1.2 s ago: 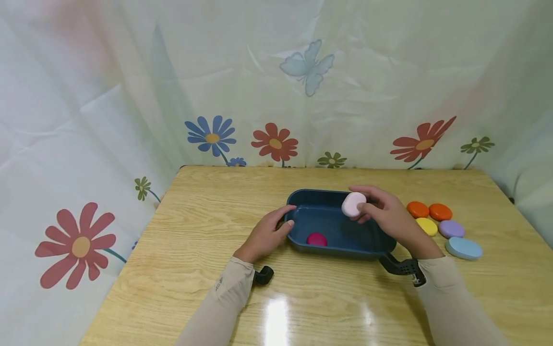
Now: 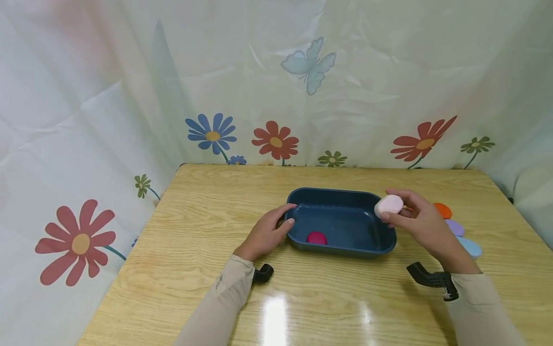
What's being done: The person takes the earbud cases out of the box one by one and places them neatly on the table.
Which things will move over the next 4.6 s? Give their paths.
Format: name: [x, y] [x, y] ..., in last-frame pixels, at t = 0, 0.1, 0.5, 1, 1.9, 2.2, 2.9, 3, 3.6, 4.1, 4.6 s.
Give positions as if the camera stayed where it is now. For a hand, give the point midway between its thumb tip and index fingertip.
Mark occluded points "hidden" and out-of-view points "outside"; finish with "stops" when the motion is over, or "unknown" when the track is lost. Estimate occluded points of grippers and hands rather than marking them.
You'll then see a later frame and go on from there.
pale pink earbud case: [389, 207] [394, 208] [412, 215] [432, 225] [437, 240] [433, 242] stops
right hand: [396, 203] [400, 206] [419, 214] [440, 223] [443, 236] [442, 237] [447, 231] [446, 227] [404, 209] [379, 205] [349, 218]

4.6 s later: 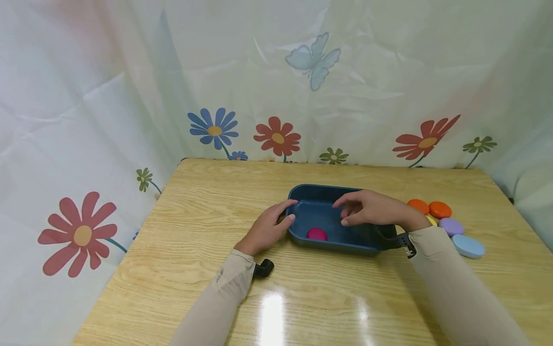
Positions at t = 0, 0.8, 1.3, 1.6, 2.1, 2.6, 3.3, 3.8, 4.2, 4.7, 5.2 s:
magenta earbud case: [317, 235] [317, 235] [316, 235] [315, 235] [315, 231] [323, 218] [351, 207] [385, 207] [408, 207] [432, 210] [448, 212]
right hand: [350, 216] [329, 228] [327, 234] [327, 236] [327, 229] [330, 215] [364, 203] [399, 202] [423, 203] [447, 208] [461, 209]

